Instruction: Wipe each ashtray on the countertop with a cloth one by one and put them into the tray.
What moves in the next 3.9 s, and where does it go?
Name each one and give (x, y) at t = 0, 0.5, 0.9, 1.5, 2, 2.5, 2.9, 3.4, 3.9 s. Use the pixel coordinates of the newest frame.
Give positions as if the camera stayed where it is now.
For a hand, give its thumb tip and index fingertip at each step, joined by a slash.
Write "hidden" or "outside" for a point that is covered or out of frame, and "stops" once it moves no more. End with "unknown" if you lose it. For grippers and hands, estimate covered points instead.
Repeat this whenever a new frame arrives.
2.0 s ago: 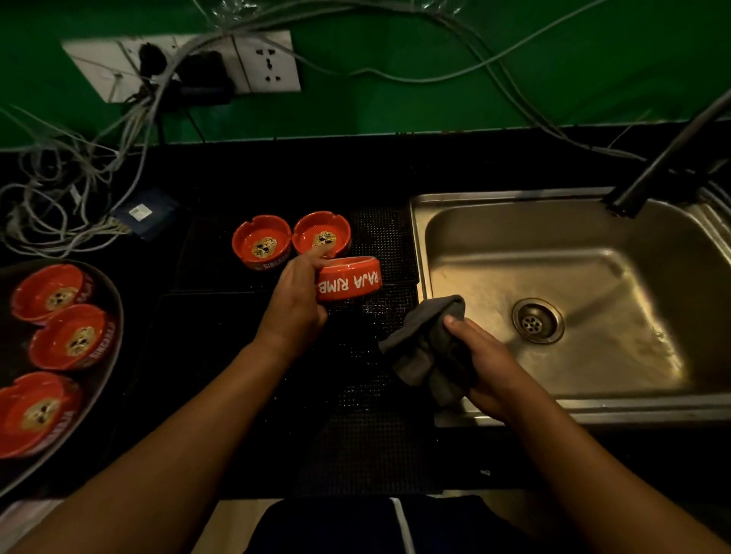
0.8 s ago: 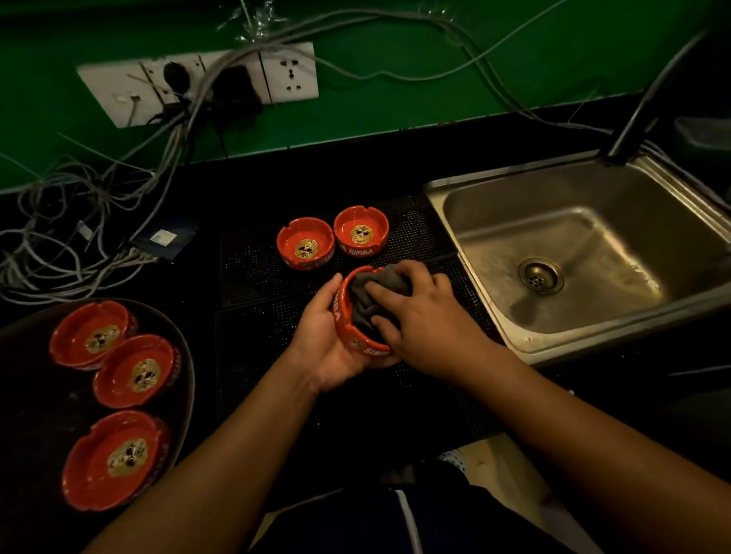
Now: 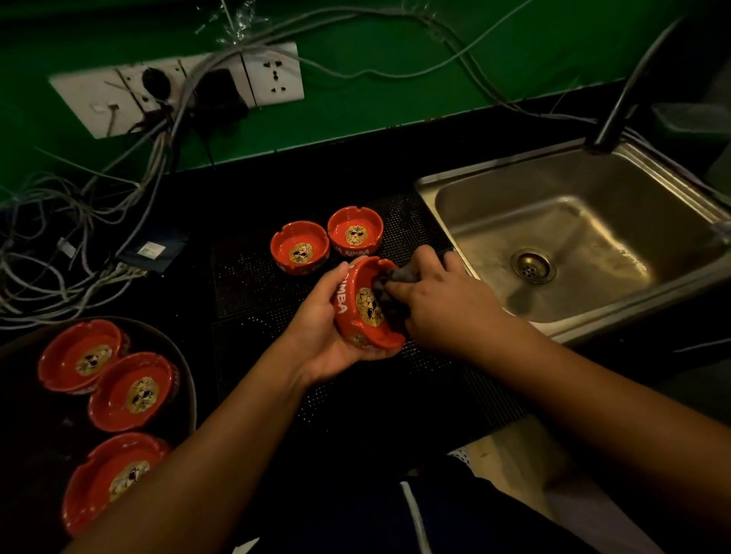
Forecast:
red ashtray: (368, 305) (373, 295) (361, 292) (358, 305) (366, 322) (402, 331) (404, 334) (410, 302) (405, 300)
gray and green cloth: (395, 292) (400, 295) (382, 289) (366, 293) (386, 322) (415, 332) (417, 329) (414, 307) (411, 312)
left hand: (351, 266)/(394, 283) (349, 256)/(396, 273) (334, 254)/(383, 270) (337, 265)/(388, 279) (345, 284)/(392, 302) (374, 263)/(380, 276) (420, 336)/(432, 303) (425, 309)/(429, 279) (431, 272)/(443, 306)
right hand: (394, 311)/(380, 280) (400, 314)/(382, 286) (385, 312)/(361, 276) (365, 310)/(345, 269) (403, 279)/(375, 300) (446, 289)/(372, 309) (439, 286)/(378, 297) (442, 268)/(390, 283) (431, 267)/(403, 265)

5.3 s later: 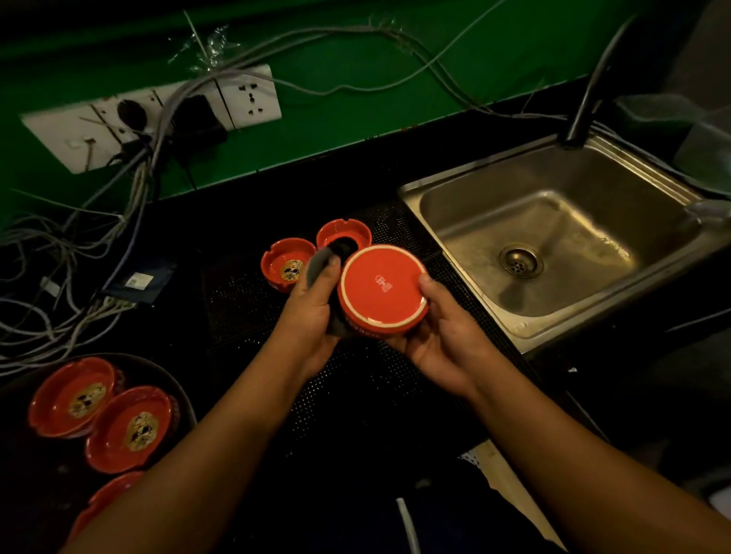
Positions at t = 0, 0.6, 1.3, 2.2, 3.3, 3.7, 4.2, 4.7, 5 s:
red ashtray: (383, 290) (388, 325) (407, 294) (390, 320) (352, 296) (343, 298) (345, 334) (361, 335) (373, 304)
gray and green cloth: (329, 274) (390, 274) (394, 297) (360, 377) (347, 361) (410, 346) (352, 288) (382, 291) (411, 337)
left hand: (339, 258)/(336, 247) (406, 292)/(396, 243) (421, 325)/(414, 270) (346, 278)/(388, 298) (330, 266)/(357, 279) (340, 280)/(340, 268) (343, 271)/(377, 290) (347, 260)/(364, 299) (327, 235)/(358, 267)
right hand: (419, 277)/(388, 283) (414, 290)/(378, 291) (429, 275)/(394, 275) (429, 282)/(388, 295) (362, 330)/(352, 304) (406, 306)/(400, 299) (357, 305)/(351, 247) (379, 266)/(370, 294) (427, 270)/(395, 291)

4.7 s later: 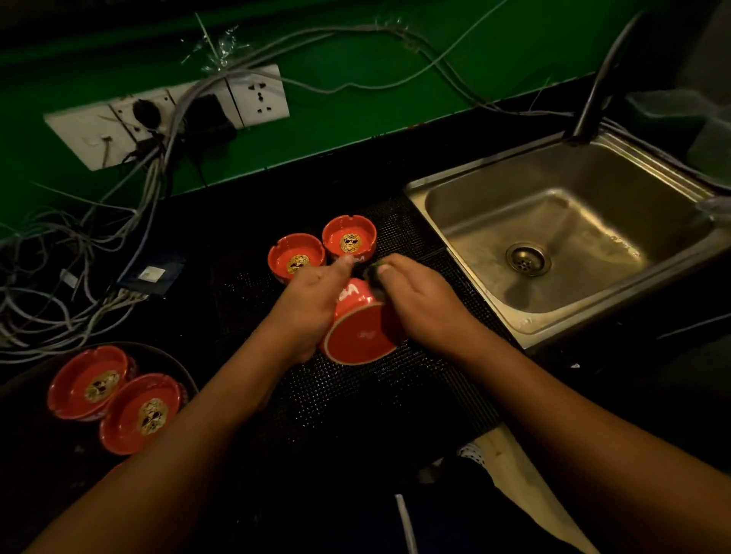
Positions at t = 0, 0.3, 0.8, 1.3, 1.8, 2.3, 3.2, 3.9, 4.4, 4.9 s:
red ashtray: (361, 324) (372, 294) (379, 293) (393, 276) (383, 253) (382, 292) (378, 284) (417, 281) (418, 305) (419, 303)
gray and green cloth: (382, 281) (410, 328) (414, 289) (416, 323) (400, 327) (404, 249) (411, 309) (426, 313) (411, 316) (384, 295)
left hand: (347, 251)/(364, 290) (328, 226)/(357, 257) (345, 231)/(368, 254) (352, 220)/(382, 245) (390, 239)/(384, 266) (361, 240)/(390, 254) (386, 246)/(408, 257) (394, 238)/(397, 241) (391, 272)/(403, 270) (388, 289)/(406, 304)
right hand: (378, 257)/(369, 284) (426, 262)/(394, 283) (424, 225)/(407, 262) (424, 243)/(400, 260) (411, 266)/(372, 292) (393, 263)/(399, 234) (398, 336)/(411, 267) (442, 254)/(426, 279) (419, 255)/(394, 275) (411, 286)/(407, 278)

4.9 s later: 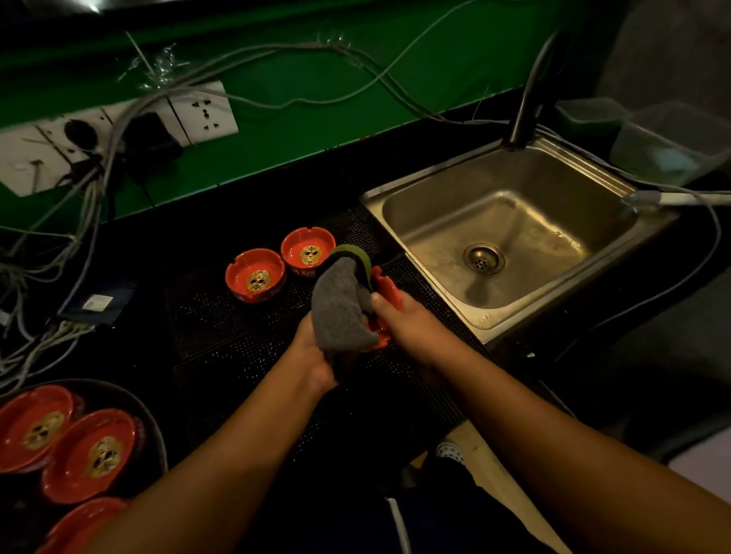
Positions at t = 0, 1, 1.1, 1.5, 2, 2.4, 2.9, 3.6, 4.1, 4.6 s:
red ashtray: (378, 308) (358, 303) (352, 304) (343, 287) (341, 305) (233, 364) outside outside stops
gray and green cloth: (344, 304) (346, 324) (340, 322) (334, 304) (329, 329) (182, 519) outside outside (145, 403) (355, 273)
left hand: (348, 298)/(366, 311) (333, 315)/(336, 297) (329, 322)/(334, 303) (314, 291)/(314, 278) (296, 327)/(300, 316) outside/(127, 534) outside outside (112, 394)/(115, 380) (309, 280)/(309, 279)
right hand: (370, 293)/(365, 286) (375, 282)/(372, 274) (367, 284)/(363, 275) (363, 256)/(351, 285) (357, 274)/(340, 309) (246, 330)/(239, 359) outside outside (174, 335)/(137, 387) (354, 262)/(346, 259)

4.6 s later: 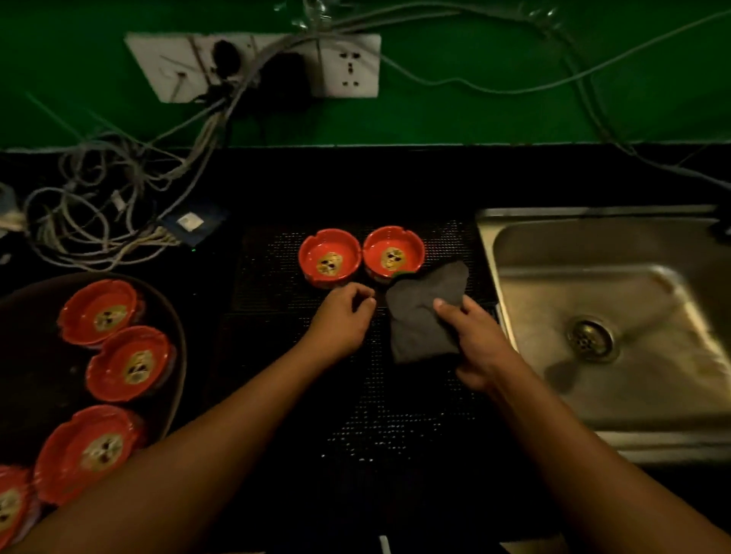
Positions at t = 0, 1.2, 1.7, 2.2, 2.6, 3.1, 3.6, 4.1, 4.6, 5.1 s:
red ashtray: (393, 254) (425, 294) (400, 276) (343, 338) (326, 353) (325, 359) (321, 355) (334, 364) (325, 361) (313, 354)
gray and green cloth: (426, 313) (488, 341) (459, 350) (348, 321) (307, 362) (335, 344) (330, 343) (348, 379) (341, 350) (323, 393)
left hand: (373, 297)/(375, 293) (404, 289)/(414, 257) (370, 289)/(389, 253) (338, 308)/(359, 314) (297, 309)/(356, 330) (310, 314)/(365, 330) (308, 308)/(359, 330) (321, 318)/(363, 337) (319, 314)/(361, 340) (310, 308)/(358, 330)
right hand: (430, 302)/(424, 291) (493, 333)/(491, 327) (458, 344)/(466, 329) (365, 354)/(368, 305) (314, 371)/(320, 327) (320, 355)/(342, 318) (325, 376)/(314, 318) (341, 408)/(340, 393) (343, 379)/(345, 328) (315, 348)/(299, 327)

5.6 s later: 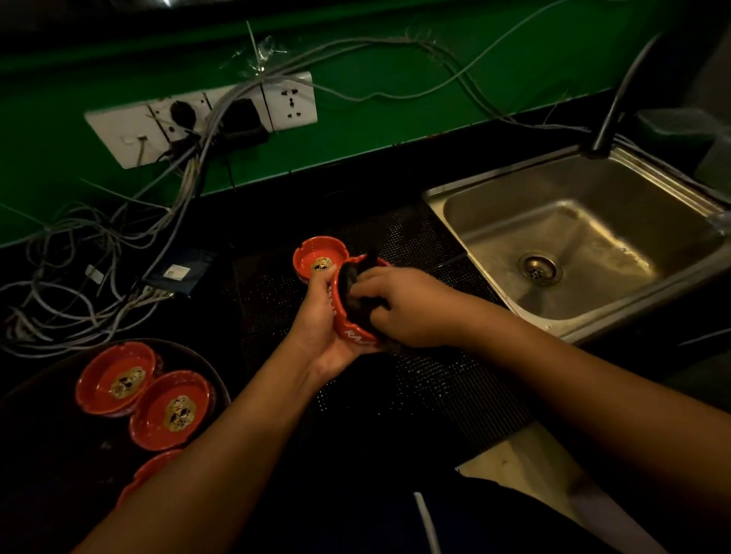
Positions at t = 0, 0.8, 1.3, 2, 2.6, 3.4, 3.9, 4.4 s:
red ashtray: (360, 302) (409, 290) (464, 279) (461, 260) (441, 257) (402, 270) (410, 294) (417, 300)
gray and green cloth: (361, 292) (465, 251) (469, 336) (429, 274) (413, 212) (357, 255) (378, 255) (393, 255)
left hand: (341, 267)/(382, 274) (376, 254)/(423, 267) (428, 249)/(455, 268) (406, 243)/(437, 243) (419, 216)/(437, 227) (374, 245)/(376, 239) (377, 278)/(385, 247) (387, 275)/(408, 238)
right hand: (370, 312)/(340, 299) (474, 253)/(453, 224) (460, 255)/(449, 253) (470, 234)/(459, 226) (428, 214)/(408, 231) (420, 249)/(407, 258) (403, 239)/(407, 229) (409, 240)/(414, 246)

